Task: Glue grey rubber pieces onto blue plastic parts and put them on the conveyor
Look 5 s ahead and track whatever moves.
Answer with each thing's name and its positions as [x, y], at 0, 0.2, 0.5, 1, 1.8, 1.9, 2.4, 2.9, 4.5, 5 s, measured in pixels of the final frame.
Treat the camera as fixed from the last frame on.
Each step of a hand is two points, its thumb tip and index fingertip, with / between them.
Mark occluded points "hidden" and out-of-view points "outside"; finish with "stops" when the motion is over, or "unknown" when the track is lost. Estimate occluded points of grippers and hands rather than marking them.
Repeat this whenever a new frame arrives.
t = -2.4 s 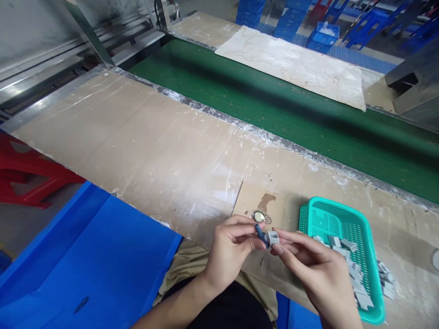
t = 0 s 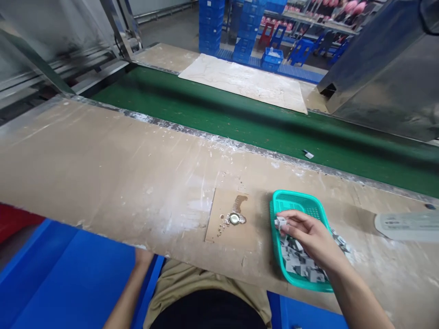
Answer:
blue plastic part: hidden hidden [143, 257] [162, 256] [221, 246] [220, 249] [220, 254] [218, 246] [295, 142] [295, 142]
grey rubber piece: [281, 222] [241, 218] [225, 219] [222, 227] [216, 255] [216, 259] [203, 263] [202, 256] [295, 139] [295, 139]
right hand: [281, 224]/[276, 216] [252, 221]/[249, 215] [242, 223]/[237, 218] [242, 228]/[242, 223] [253, 257]/[241, 250] [256, 261]/[241, 254] [256, 270]/[233, 260] [258, 268]/[233, 252] [302, 200]/[299, 196] [308, 230]/[300, 223]

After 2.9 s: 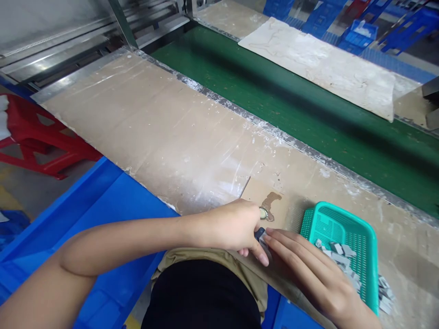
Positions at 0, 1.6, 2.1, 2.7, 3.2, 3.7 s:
blue plastic part: [260, 234] [423, 147] stops
grey rubber piece: [265, 241] [426, 143] stops
grey rubber piece: hidden hidden [348, 246] [358, 238] [284, 210] [266, 210]
left hand: [276, 273]/[253, 251] [176, 200]/[173, 197] [182, 204]/[182, 202] [174, 220]/[173, 219] [165, 220]/[166, 212] [170, 222]/[174, 218]
right hand: [291, 269]/[270, 244] [355, 220]/[350, 215] [343, 252]/[334, 242] [348, 240]/[338, 230] [279, 217]/[272, 211] [269, 217]/[268, 212]

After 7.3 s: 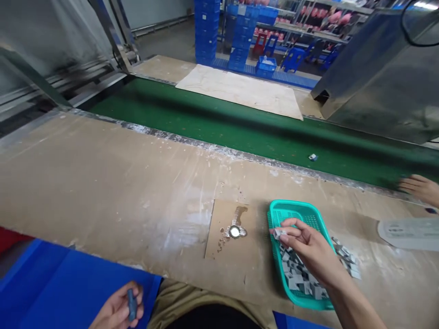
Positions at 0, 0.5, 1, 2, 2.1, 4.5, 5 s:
blue plastic part: hidden [176, 274] [180, 275] [183, 260] [183, 260] [279, 163] [299, 160]
grey rubber piece: [280, 233] [232, 236] [219, 240] [217, 243] [217, 243] [282, 164] [298, 158]
right hand: [280, 232]/[275, 225] [247, 234]/[245, 226] [242, 238]/[233, 231] [241, 241]/[236, 233] [240, 240]/[236, 232] [283, 172]/[282, 174] [297, 184]/[294, 183]

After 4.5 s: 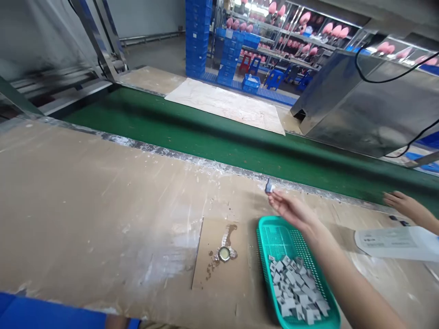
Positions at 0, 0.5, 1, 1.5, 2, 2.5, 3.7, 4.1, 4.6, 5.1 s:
blue plastic part: [268, 186] [287, 185] stops
grey rubber piece: [271, 188] [285, 183] stops
blue plastic part: hidden hidden hidden outside outside [174, 313] [213, 274] [213, 277] [227, 283] [252, 298]
grey rubber piece: hidden hidden [275, 262] [277, 259] [225, 261] [226, 262] [220, 277] [221, 282] [234, 294] [258, 315]
right hand: [271, 190]/[270, 192] [285, 201]/[282, 199] [277, 265]/[269, 260] [283, 255]/[275, 253] [232, 262]/[226, 255] [232, 261]/[226, 253] [223, 283]/[223, 274] [223, 287]/[222, 277] [247, 258]/[232, 257] [285, 259]/[248, 283]

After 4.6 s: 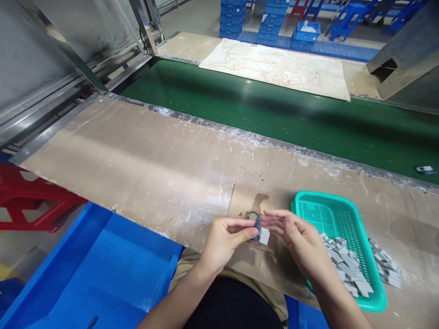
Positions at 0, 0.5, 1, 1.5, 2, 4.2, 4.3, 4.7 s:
blue plastic part: [257, 228] [285, 241] [303, 253] [283, 240] [258, 222] [373, 159] stops
grey rubber piece: [264, 237] [290, 253] [303, 262] [287, 251] [264, 224] [373, 156] stops
grey rubber piece: hidden hidden hidden hidden hidden [325, 237] [324, 235] [328, 223]
left hand: [262, 232]/[258, 223] [281, 243]/[265, 242] [289, 253]/[261, 250] [281, 240]/[258, 238] [259, 227]/[242, 226] unknown
right hand: [279, 216]/[262, 215] [326, 222]/[278, 234] [345, 241]/[293, 254] [319, 217]/[279, 226] [268, 231]/[264, 218] [323, 244]/[306, 237] [320, 240]/[304, 236] [317, 229]/[316, 222]

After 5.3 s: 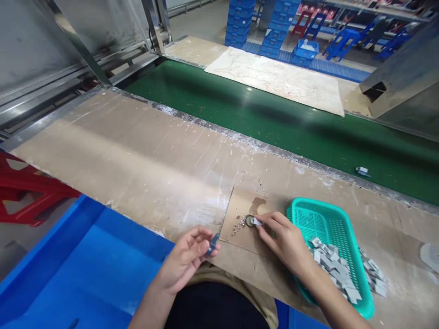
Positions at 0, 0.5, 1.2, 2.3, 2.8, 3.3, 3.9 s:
blue plastic part: [213, 243] [223, 235] [234, 233] [333, 150] [356, 154] stops
grey rubber piece: [256, 221] [255, 226] [243, 239] [337, 151] [361, 154] stops
grey rubber piece: hidden hidden hidden hidden hidden [313, 232] [298, 226]
left hand: [209, 243]/[210, 236] [234, 239]/[233, 230] [255, 246]/[248, 238] unknown
right hand: [260, 226]/[253, 218] [262, 232]/[258, 226] [255, 251]/[256, 249] [331, 158]/[329, 158] [316, 238]/[307, 226] [315, 231]/[307, 228] [300, 229]/[294, 222]

